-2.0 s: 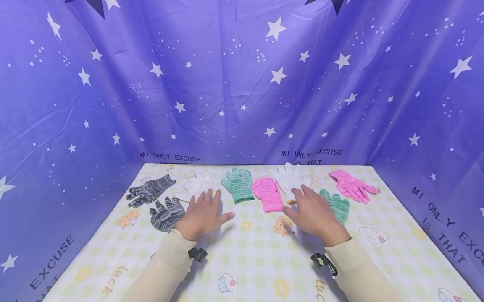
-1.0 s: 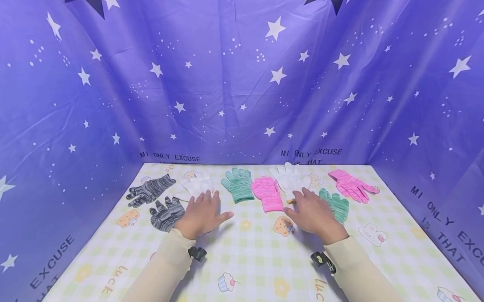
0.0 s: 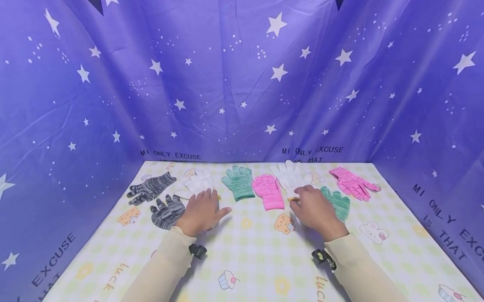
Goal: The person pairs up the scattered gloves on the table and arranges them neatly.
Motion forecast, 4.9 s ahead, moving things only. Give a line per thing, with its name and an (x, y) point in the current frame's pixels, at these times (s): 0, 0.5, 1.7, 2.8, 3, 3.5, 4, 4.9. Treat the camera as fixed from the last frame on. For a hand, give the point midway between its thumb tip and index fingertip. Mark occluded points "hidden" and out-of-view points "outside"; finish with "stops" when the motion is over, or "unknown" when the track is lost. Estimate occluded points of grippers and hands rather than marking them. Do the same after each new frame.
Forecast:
white glove with yellow cuff: (293, 178) (294, 178) (294, 180) (295, 183) (296, 183) (296, 184) (296, 185) (297, 189)
left hand: (228, 201) (225, 203) (224, 209) (227, 219) (226, 220) (225, 223) stops
right hand: (301, 197) (305, 197) (302, 201) (302, 209) (302, 210) (301, 212) (303, 215) (306, 221)

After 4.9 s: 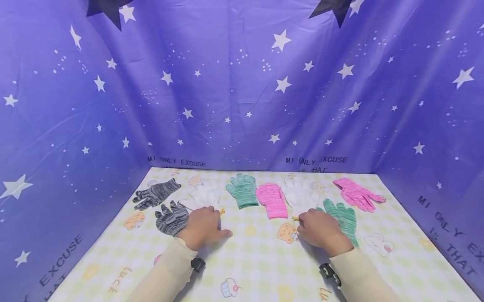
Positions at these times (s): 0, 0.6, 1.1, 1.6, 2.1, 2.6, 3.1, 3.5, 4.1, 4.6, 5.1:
white glove with yellow cuff: (205, 196) (205, 195) (205, 196) (205, 197) (206, 198) (206, 199) (207, 201) (208, 203) stops
left hand: (229, 231) (228, 231) (228, 230) (228, 232) (228, 232) (229, 233) (230, 235) (231, 237) (232, 239) stops

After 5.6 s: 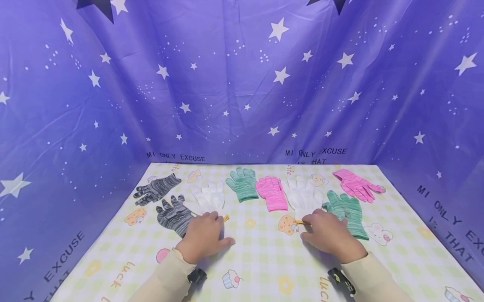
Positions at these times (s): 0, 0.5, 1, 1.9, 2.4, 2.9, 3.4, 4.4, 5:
white glove with yellow cuff: (209, 200) (210, 201) (211, 203) (212, 206) (211, 207) (211, 208) (212, 208) stops
white glove with yellow cuff: (304, 197) (304, 198) (304, 200) (304, 203) (305, 204) (304, 206) (305, 206) (307, 210) (307, 210)
left hand: (232, 235) (232, 236) (233, 237) (234, 242) (234, 244) (235, 245) (235, 245) (236, 248) (236, 250)
right hand: (310, 229) (310, 230) (310, 232) (310, 235) (309, 237) (309, 239) (310, 240) (310, 245) (311, 247)

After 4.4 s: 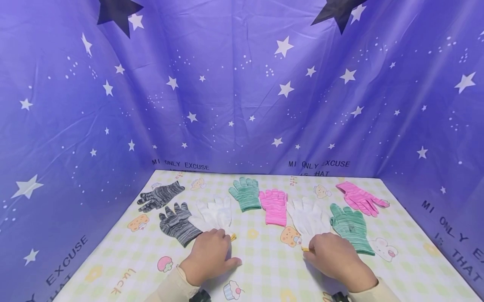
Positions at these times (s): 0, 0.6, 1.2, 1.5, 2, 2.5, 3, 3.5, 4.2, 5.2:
white glove with yellow cuff: (217, 217) (217, 218) (218, 218) (218, 219) (218, 218) (219, 221) (220, 222) (220, 224) (221, 224) (225, 229)
left hand: (238, 257) (239, 258) (239, 260) (239, 260) (239, 261) (239, 262) (240, 264) (241, 265) (242, 266) (247, 274)
right hand: (313, 256) (314, 258) (315, 261) (315, 262) (317, 264) (316, 265) (316, 266) (317, 267) stops

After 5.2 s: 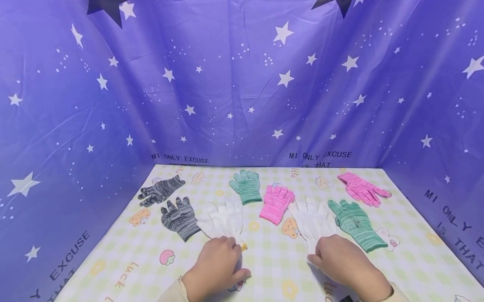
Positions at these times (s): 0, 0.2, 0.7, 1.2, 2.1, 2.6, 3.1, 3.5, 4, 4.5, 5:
white glove with yellow cuff: (225, 223) (226, 224) (228, 225) (229, 227) (231, 229) (232, 229) stops
left hand: (248, 267) (248, 268) (248, 270) (247, 274) (246, 277) stops
right hand: (320, 262) (320, 263) (319, 261) (320, 262) (320, 263) (320, 266) (321, 266) (321, 267) (322, 268) (323, 271) (323, 272)

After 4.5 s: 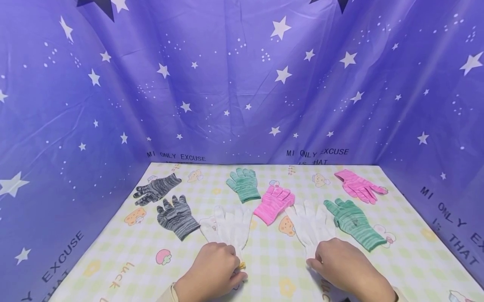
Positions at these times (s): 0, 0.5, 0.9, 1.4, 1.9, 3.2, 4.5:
white glove with yellow cuff: (312, 226) (312, 226) (312, 227) (312, 229) (313, 230) (313, 234) (310, 236)
left hand: (243, 279) (244, 278) (244, 280) (244, 281) (245, 280) (247, 273) (233, 217)
right hand: (321, 269) (321, 270) (322, 272) (321, 275) (323, 276) (321, 279) (320, 245)

